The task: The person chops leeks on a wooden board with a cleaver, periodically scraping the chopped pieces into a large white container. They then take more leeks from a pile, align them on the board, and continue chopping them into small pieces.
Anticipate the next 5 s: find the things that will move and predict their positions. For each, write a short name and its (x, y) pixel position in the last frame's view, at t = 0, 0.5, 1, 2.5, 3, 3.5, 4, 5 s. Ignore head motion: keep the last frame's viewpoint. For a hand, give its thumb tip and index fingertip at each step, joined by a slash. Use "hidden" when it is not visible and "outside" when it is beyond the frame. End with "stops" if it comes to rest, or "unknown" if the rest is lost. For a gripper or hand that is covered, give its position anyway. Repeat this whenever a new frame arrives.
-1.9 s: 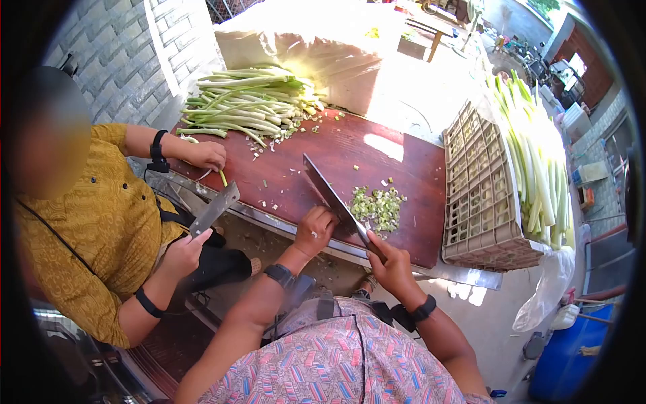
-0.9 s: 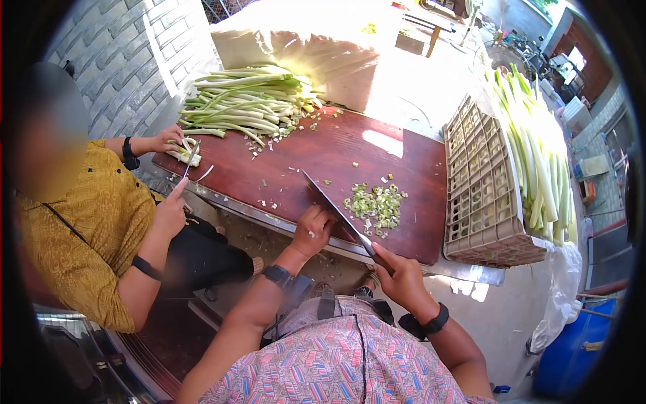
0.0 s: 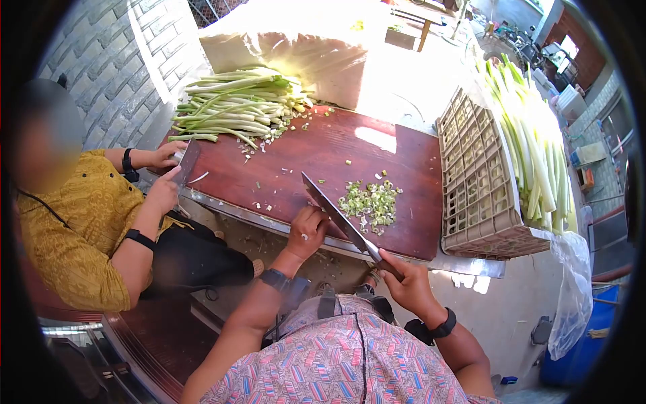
steel cleaver with dark handle: (339, 218) (324, 201) (370, 182) (348, 194) (352, 190) (384, 207) (398, 226) (398, 200)
long white and green leek: hidden hidden hidden (234, 77) (244, 69) (180, 180) (282, 218) (310, 200)
left hand: (324, 220)/(324, 218) (324, 220)/(324, 219) (341, 219)/(324, 191) (265, 89)/(267, 84) (228, 71)/(224, 57) (117, 213)/(117, 195) (195, 217)/(202, 212) (244, 187)/(246, 189)
right hand: (382, 274)/(380, 250) (359, 248)/(358, 225) (402, 246)/(406, 223) (381, 247)/(383, 228) (388, 245)/(393, 224) (421, 257)/(421, 240) (430, 278)/(431, 260) (426, 253)/(427, 236)

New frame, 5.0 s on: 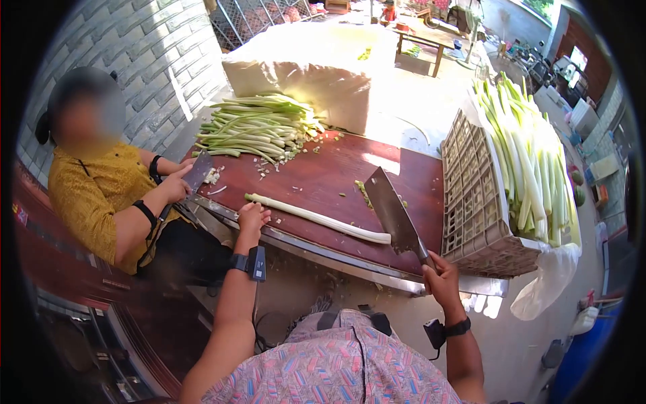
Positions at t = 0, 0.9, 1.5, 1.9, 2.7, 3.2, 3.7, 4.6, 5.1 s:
steel cleaver with dark handle: (397, 217) (409, 282) (401, 294) (394, 293) (391, 279) (386, 278) (379, 278) (357, 255) (334, 242)
left hand: (258, 202)/(260, 203) (361, 271)/(373, 246) unknown
right hand: (422, 268)/(424, 252) (424, 332)/(419, 323) (398, 348)/(397, 336) (389, 347)/(390, 334) (384, 328)/(384, 318) (378, 330)/(378, 321) (373, 330)/(375, 319) (356, 303)/(355, 297) (336, 291)/(335, 285)

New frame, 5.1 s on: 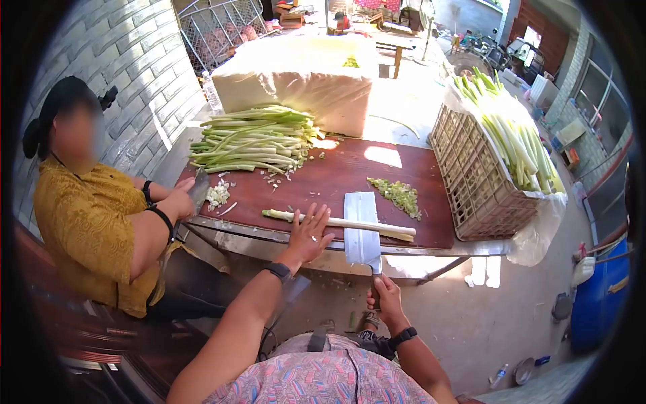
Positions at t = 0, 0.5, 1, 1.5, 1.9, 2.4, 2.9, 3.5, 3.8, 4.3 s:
steel cleaver with dark handle: (363, 235) (368, 236) (346, 240) (309, 225) (289, 208) (315, 238) (410, 277) (417, 254) (387, 235) (375, 222)
long white and green leek: (339, 222) (342, 224) (343, 224) (341, 223) (343, 222) (345, 219) (350, 220) (355, 220) stops
left hand: (331, 237)/(327, 210) (307, 227)/(305, 207) (307, 225)/(304, 203) (308, 227)/(298, 205) (309, 228)/(299, 204) (305, 222)/(300, 203) (321, 228)/(321, 209) (340, 229)/(341, 216) (355, 228)/(356, 213) (358, 221)/(358, 218)
right hand: (377, 280)/(373, 276) (385, 277)/(380, 275) (365, 283)/(361, 282) (330, 266)/(326, 267) (308, 252)/(305, 255) (337, 271)/(331, 274) (426, 326)/(424, 317) (430, 308)/(438, 287) (410, 290)/(413, 268) (394, 274)/(397, 250)

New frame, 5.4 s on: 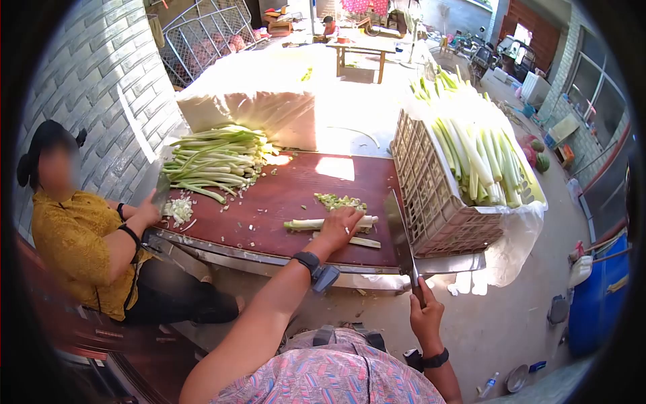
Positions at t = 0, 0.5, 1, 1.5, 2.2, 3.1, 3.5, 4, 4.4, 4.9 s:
steel cleaver with dark handle: (402, 240) (394, 250) (367, 252) (318, 248) (285, 237) (283, 227) (307, 236) (359, 256) (380, 266) (379, 268)
long white and green leek: (331, 223) (320, 224) (290, 232) (287, 243) (295, 235) (297, 236) (298, 236) (298, 235) (299, 238) (293, 240)
left hand: (356, 227)/(359, 214) (336, 229)/(340, 219) (305, 247)/(311, 240) (267, 235)/(268, 225) (270, 225)/(269, 226) (268, 227)/(270, 222) (268, 226)/(273, 224) (265, 223)/(271, 223) (281, 221)/(283, 214) (309, 253)/(310, 227)
right hand: (412, 296)/(421, 277) (416, 308)/(422, 290) (406, 298)/(404, 279) (370, 288)/(362, 265) (337, 268)/(325, 246) (337, 244)/(320, 226) (365, 260)/(348, 240) (410, 287)/(401, 266) (420, 310)/(421, 290) (413, 316)/(417, 296)

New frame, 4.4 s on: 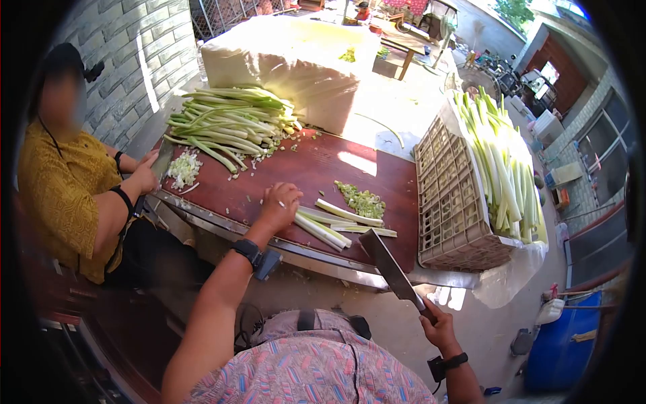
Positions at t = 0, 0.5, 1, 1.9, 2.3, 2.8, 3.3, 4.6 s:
steel cleaver with dark handle: (390, 269) (389, 271) (400, 274) (414, 272) (416, 272) (416, 271) (413, 269) (367, 223)
long white and green leek: (313, 225) (308, 227) (302, 227) (304, 223) (353, 232) (362, 242) (340, 229) (302, 227)
left hand: (297, 203)/(300, 197) (322, 243)/(329, 217) (315, 243)/(317, 226) (312, 232)/(322, 223) (361, 240)/(369, 233) (370, 252)/(378, 240) (350, 239)/(359, 223) (325, 228)/(325, 210)
right hand: (420, 319)/(424, 299) (413, 324)/(419, 304) (412, 334)/(421, 318) (414, 328)/(422, 315) (413, 325)/(422, 312) (411, 326)/(419, 313) (411, 325)/(420, 311) (385, 273)/(392, 252)

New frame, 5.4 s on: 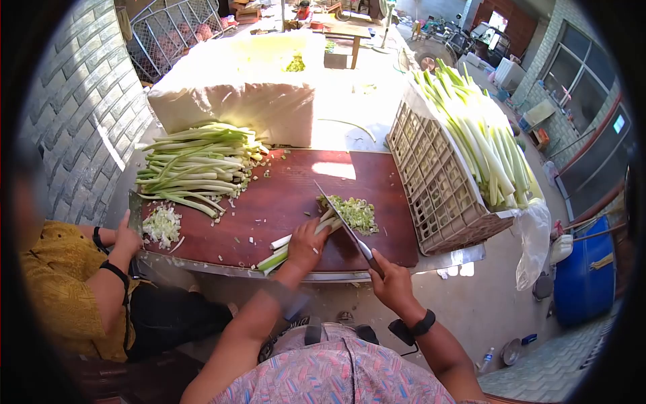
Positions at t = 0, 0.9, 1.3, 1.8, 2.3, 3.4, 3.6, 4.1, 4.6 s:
steel cleaver with dark handle: (346, 225) (345, 226) (345, 214) (332, 214) (340, 226) (338, 223) (328, 211) (344, 226) (347, 230)
right hand: (371, 273)/(374, 252) (380, 271)/(373, 250) (377, 258)/(373, 239) (368, 258)/(361, 238) (378, 269)/(372, 249) (373, 270)/(368, 248) (361, 257)/(358, 236) (380, 273)/(376, 253) (385, 279)/(379, 258)

